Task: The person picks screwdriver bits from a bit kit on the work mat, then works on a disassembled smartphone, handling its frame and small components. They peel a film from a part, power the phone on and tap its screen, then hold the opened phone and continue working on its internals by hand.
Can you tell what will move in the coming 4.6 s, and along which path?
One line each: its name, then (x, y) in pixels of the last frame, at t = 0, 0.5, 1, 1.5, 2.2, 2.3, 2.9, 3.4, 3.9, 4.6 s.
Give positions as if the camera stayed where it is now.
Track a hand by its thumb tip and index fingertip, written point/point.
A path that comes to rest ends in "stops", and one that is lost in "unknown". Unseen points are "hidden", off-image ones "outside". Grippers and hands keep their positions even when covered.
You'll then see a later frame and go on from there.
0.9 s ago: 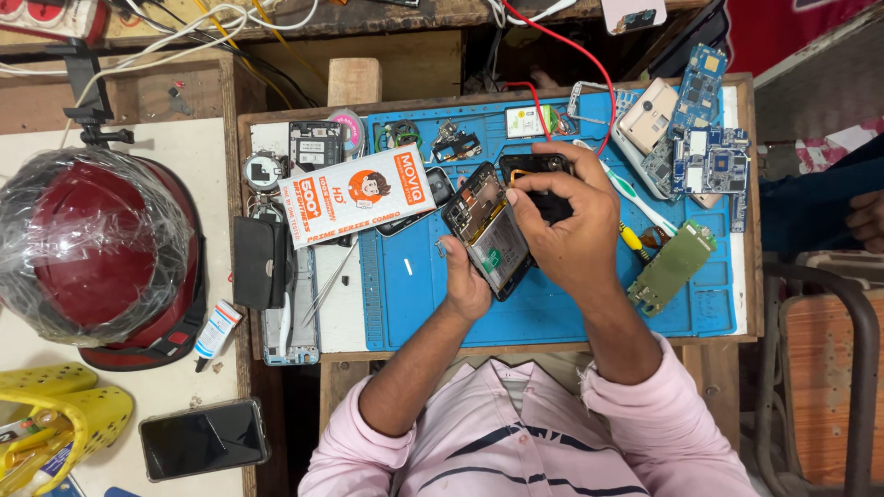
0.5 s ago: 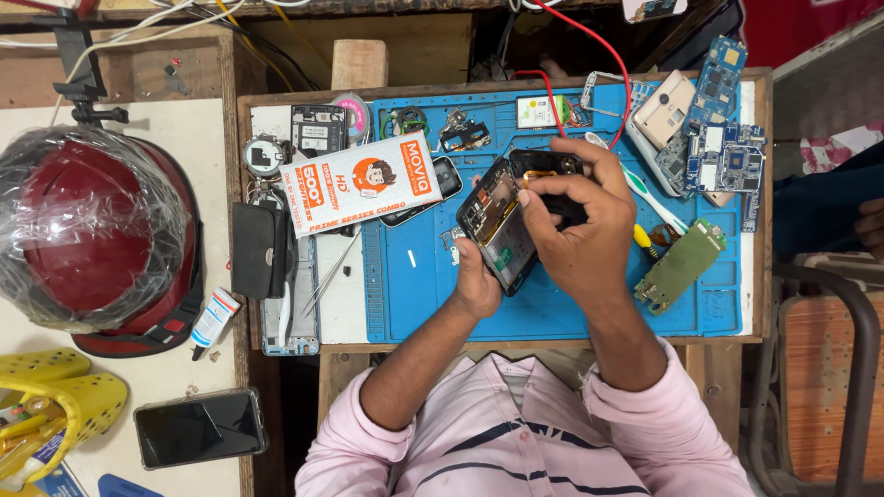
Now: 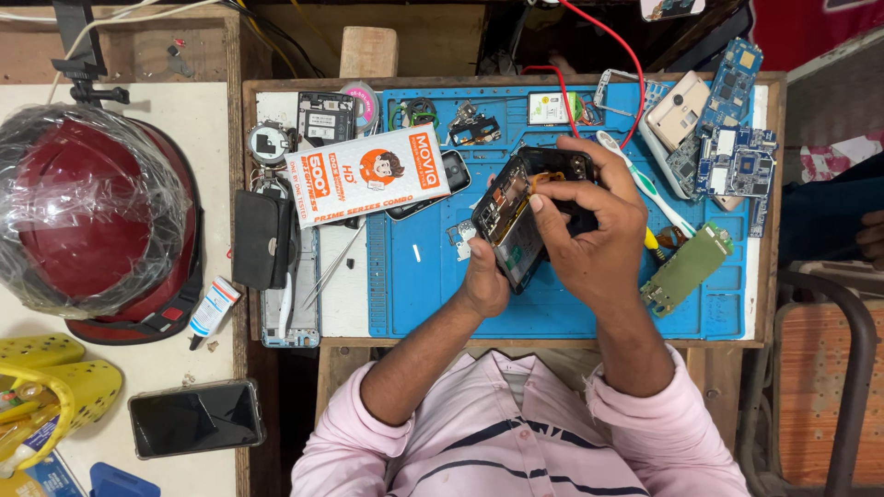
opened smartphone body with exposed internals: (510, 224) (514, 226) (518, 225) (519, 225) (525, 227) (526, 226) (528, 225) (529, 224) (529, 225) (521, 228)
left hand: (472, 245)/(524, 182) (484, 248)/(525, 178) (489, 247)/(528, 177) (489, 251)/(529, 174) (503, 253)/(533, 173) (505, 253)/(532, 172) (510, 254)/(533, 171) (521, 260)/(535, 173) (525, 267)/(533, 173) (514, 265)/(535, 189)

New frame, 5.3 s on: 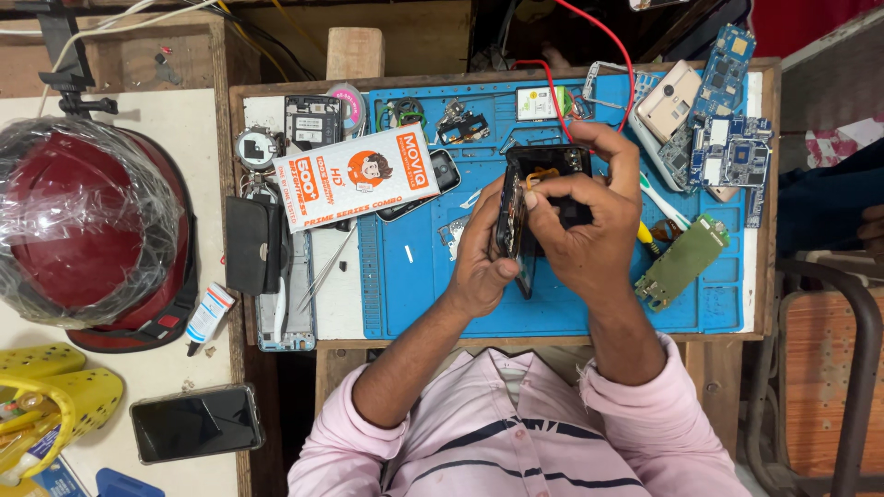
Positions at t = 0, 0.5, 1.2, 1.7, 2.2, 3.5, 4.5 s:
opened smartphone body with exposed internals: (514, 226) (509, 225) (509, 229) (493, 230) (494, 233) (502, 239) (509, 237)
left hand: (509, 270)/(527, 184) (507, 269)/(526, 187) (515, 272)/(526, 190) (490, 266)/(510, 205) (481, 268)/(512, 195) (486, 276)/(514, 201) (512, 279)/(528, 210)
right hand: (529, 197)/(535, 186) (525, 205)/(528, 187) (520, 207)/(525, 191) (512, 213)/(516, 197) (516, 208)/(522, 193) (531, 212)/(537, 199) (524, 222)/(527, 204)

